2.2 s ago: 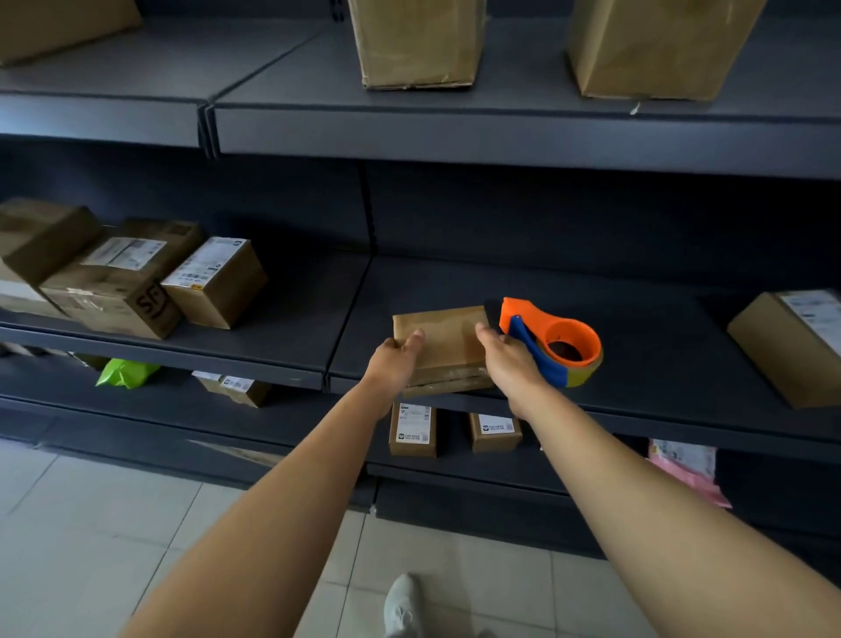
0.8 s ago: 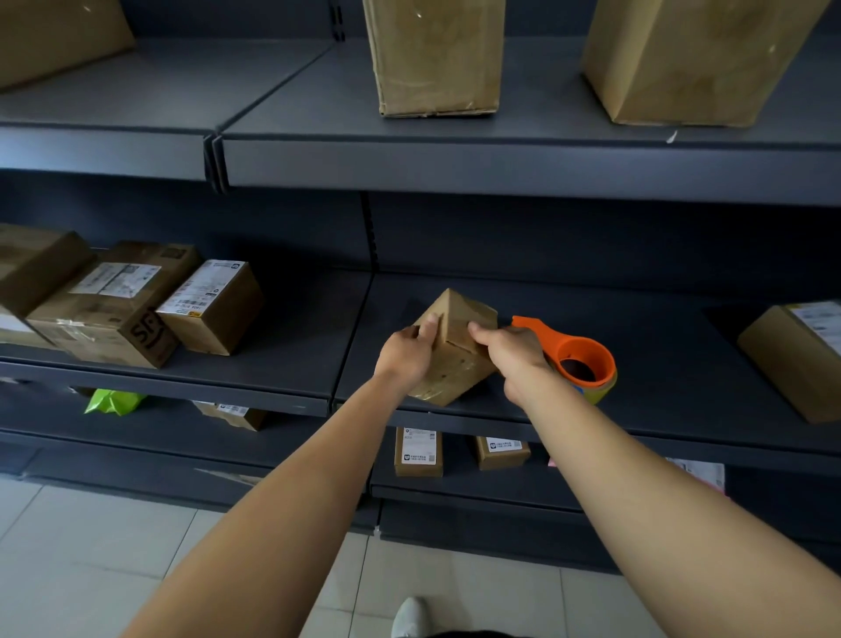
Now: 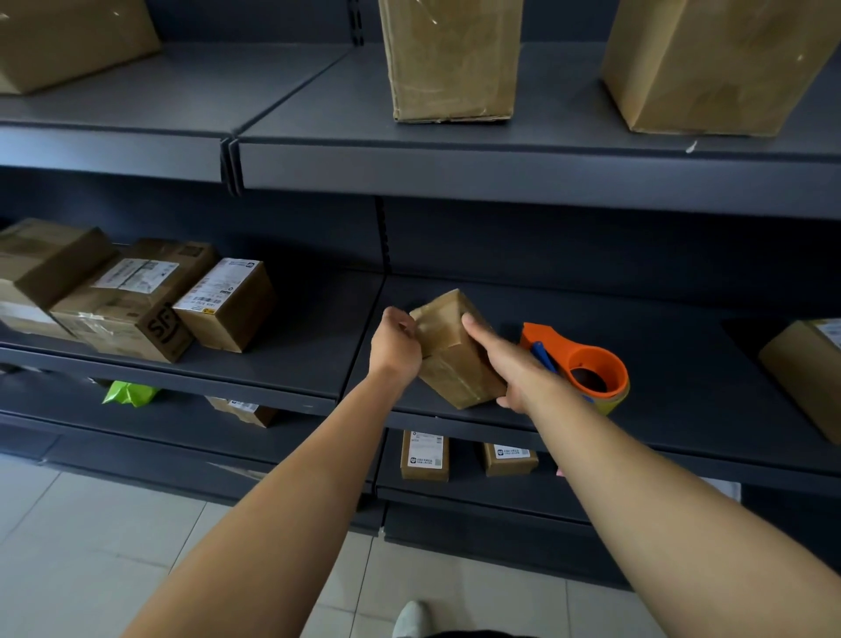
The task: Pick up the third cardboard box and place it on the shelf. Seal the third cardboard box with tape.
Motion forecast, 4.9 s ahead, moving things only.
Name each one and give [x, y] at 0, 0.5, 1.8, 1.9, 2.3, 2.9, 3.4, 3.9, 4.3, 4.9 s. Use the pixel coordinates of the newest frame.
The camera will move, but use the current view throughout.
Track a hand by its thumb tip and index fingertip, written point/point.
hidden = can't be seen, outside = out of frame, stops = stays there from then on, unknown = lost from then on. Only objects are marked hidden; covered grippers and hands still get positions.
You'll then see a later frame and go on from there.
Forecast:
small brown cardboard box: [455, 350] [459, 363] [467, 377] stops
orange and blue tape dispenser: [578, 367] [578, 367] [548, 305] [544, 325] [540, 373] [619, 375] [608, 349] [599, 351] [595, 358] [594, 362]
left hand: [403, 328]/[409, 323] [419, 334]/[421, 365] [467, 264]/[469, 274] [476, 262]/[488, 289] [472, 320]/[486, 327] [404, 314]/[415, 328] [419, 327]/[419, 335] [424, 335]/[419, 343] [427, 342]/[418, 347] [429, 334]/[429, 336]
right hand: [461, 316]/[469, 343] [494, 356]/[497, 345] [564, 325]/[569, 330] [565, 334]/[567, 341] [543, 385]/[543, 391] [595, 385]/[636, 396] [577, 352]/[612, 368] [569, 355]/[608, 365] [564, 360]/[606, 371] [561, 364]/[606, 371]

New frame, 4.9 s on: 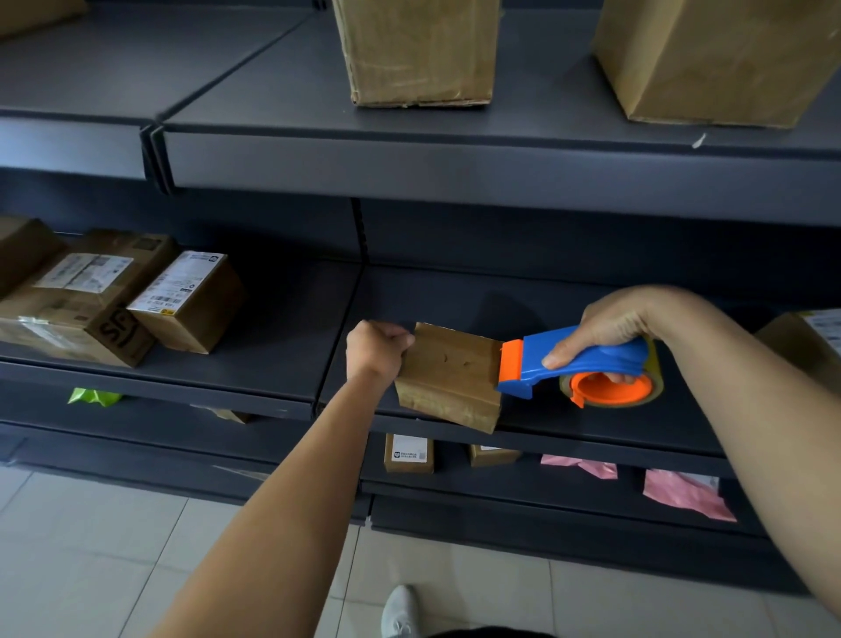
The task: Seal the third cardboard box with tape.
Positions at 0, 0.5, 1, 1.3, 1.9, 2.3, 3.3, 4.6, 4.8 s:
small brown cardboard box: [451, 376] [451, 377] [448, 375] [447, 370] [439, 364] [438, 356] [431, 345] [407, 354] [401, 367]
orange and blue tape dispenser: [581, 366] [582, 374] [580, 379] [581, 391] [586, 441] [608, 417] [577, 377] [505, 366] [487, 362]
left hand: [408, 334]/[408, 335] [406, 332]/[414, 326] [472, 366]/[483, 334] [471, 366]/[486, 335] [482, 409]/[475, 333] [470, 374]/[454, 311] [420, 295]/[422, 296] [389, 317]/[388, 334] [382, 332]/[391, 304]
right hand: [547, 369]/[593, 374] [548, 373]/[593, 382] [543, 373]/[587, 385] [552, 390]/[595, 409] [546, 437]/[584, 450] [572, 408]/[615, 426] [558, 382]/[603, 398] [466, 357]/[510, 373] [445, 349]/[486, 363]

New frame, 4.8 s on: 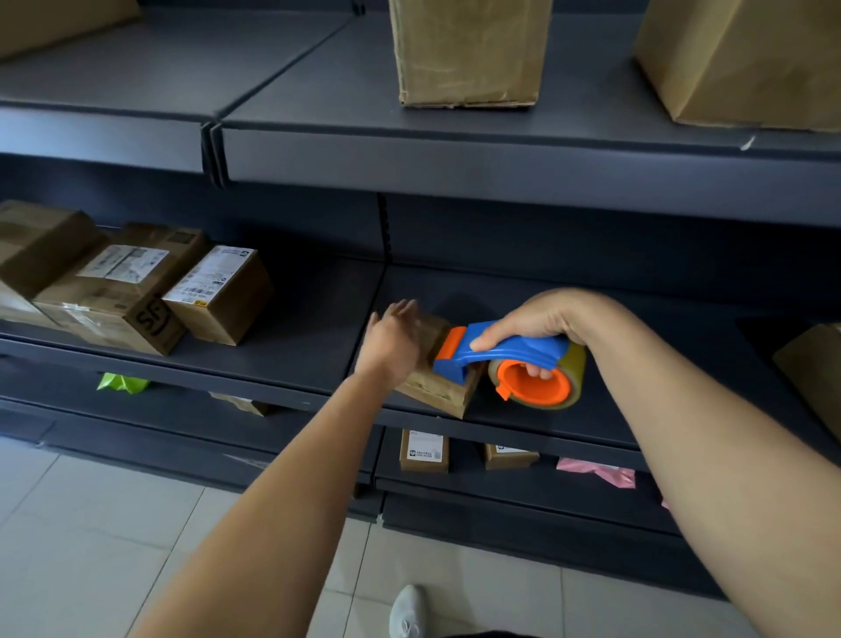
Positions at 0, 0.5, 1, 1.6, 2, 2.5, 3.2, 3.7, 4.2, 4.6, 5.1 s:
small brown cardboard box: [423, 364] [443, 365] [448, 362] [449, 366] [452, 373] [452, 373] [452, 373] [452, 373] [446, 358] stops
orange and blue tape dispenser: [513, 362] [589, 400] [554, 407] [584, 360] [576, 363] [565, 369] [614, 379] [591, 378] [575, 383] [566, 391] [560, 389]
left hand: [406, 329]/[415, 302] [433, 333]/[429, 304] [468, 345]/[440, 308] [460, 318]/[442, 308] [492, 308]/[496, 324] [484, 322]/[499, 323] [459, 310]/[475, 327] [468, 332]/[463, 343] [468, 339]/[456, 333] [463, 327]/[452, 326] [430, 322]/[425, 317]
right hand: [471, 347]/[512, 362] [559, 397]/[599, 409] [513, 406]/[551, 411] [563, 356]/[595, 371] [556, 377]/[585, 381] [584, 390]/[571, 399] [619, 398]/[633, 409] [563, 366]/[601, 393] [546, 372]/[581, 397] [536, 382]/[570, 406] [528, 380]/[558, 405]

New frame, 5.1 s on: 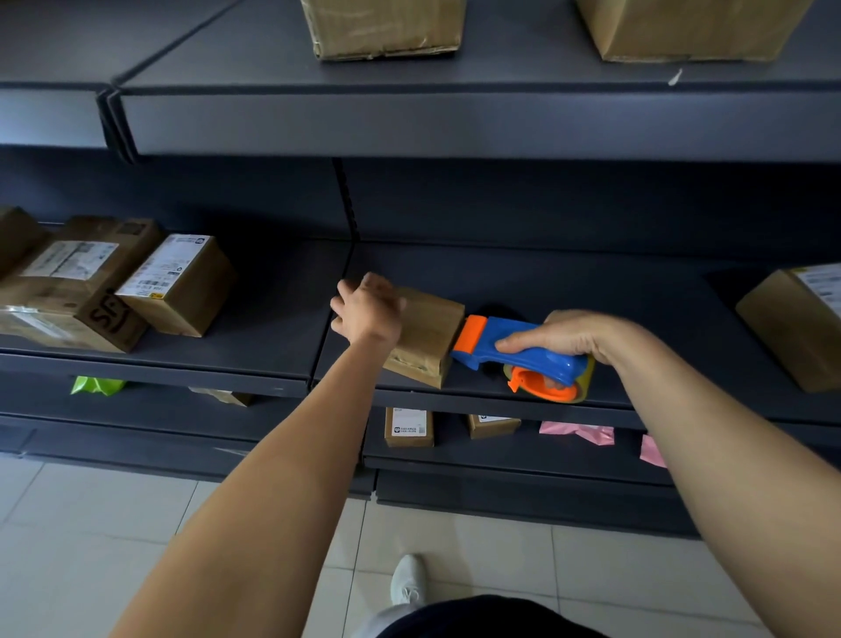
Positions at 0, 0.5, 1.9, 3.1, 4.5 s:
small brown cardboard box: [413, 335] [399, 336] [410, 316] [386, 331] [403, 341]
orange and blue tape dispenser: [526, 354] [525, 356] [517, 371] [502, 344] [539, 398]
left hand: [396, 297]/[391, 293] [454, 323]/[424, 281] [414, 254]/[408, 280] [405, 267]/[390, 284] [452, 319]/[424, 276]
right hand: [494, 347]/[526, 369] [494, 346]/[531, 368] [492, 361]/[519, 394] [470, 329]/[504, 366] [510, 389]/[543, 421]

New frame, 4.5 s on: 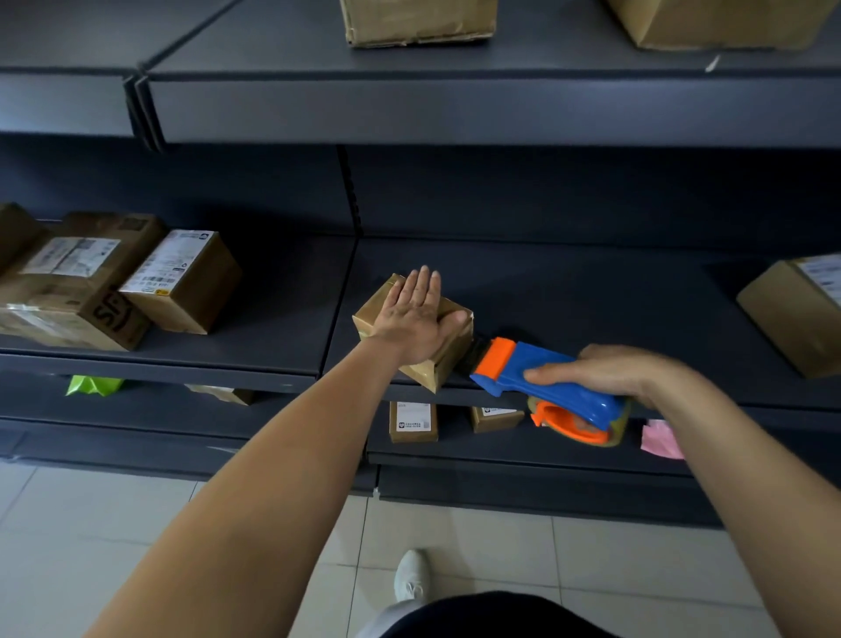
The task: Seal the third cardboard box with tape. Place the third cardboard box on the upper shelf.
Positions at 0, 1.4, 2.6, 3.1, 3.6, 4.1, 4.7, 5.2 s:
small brown cardboard box: [415, 334] [409, 336] [412, 320] [434, 317] [441, 313] [483, 307] [735, 398] outside
orange and blue tape dispenser: [553, 388] [563, 342] stops
left hand: [463, 312]/[433, 270] [437, 304]/[429, 271] [381, 284]/[384, 285] [393, 286]/[417, 295] [400, 287]/[420, 291] [441, 299]/[479, 299] [730, 438]/outside unknown
right hand: [525, 379]/[558, 411] [444, 320]/[447, 293] [438, 305]/[446, 278] [473, 313]/[466, 316] [485, 300]/[464, 316] [553, 308]/[516, 327] outside unknown

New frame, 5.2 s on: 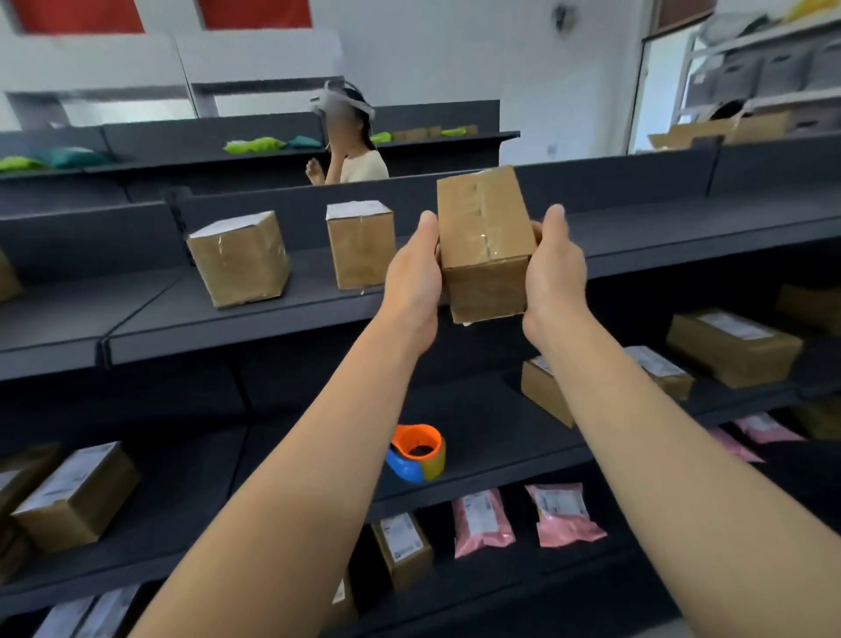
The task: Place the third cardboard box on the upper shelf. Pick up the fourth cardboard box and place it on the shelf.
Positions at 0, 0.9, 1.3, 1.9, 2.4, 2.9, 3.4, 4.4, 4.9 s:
small brown cardboard box: [485, 245] [452, 229] [452, 229] [452, 229] hidden hidden hidden hidden hidden
left hand: [436, 211]/[471, 220] [422, 165]/[417, 168] [460, 156]/[464, 133] [652, 281]/[729, 255] unknown
right hand: [552, 206]/[509, 232] [509, 159]/[491, 178] [521, 156]/[525, 150] [784, 318]/outside unknown

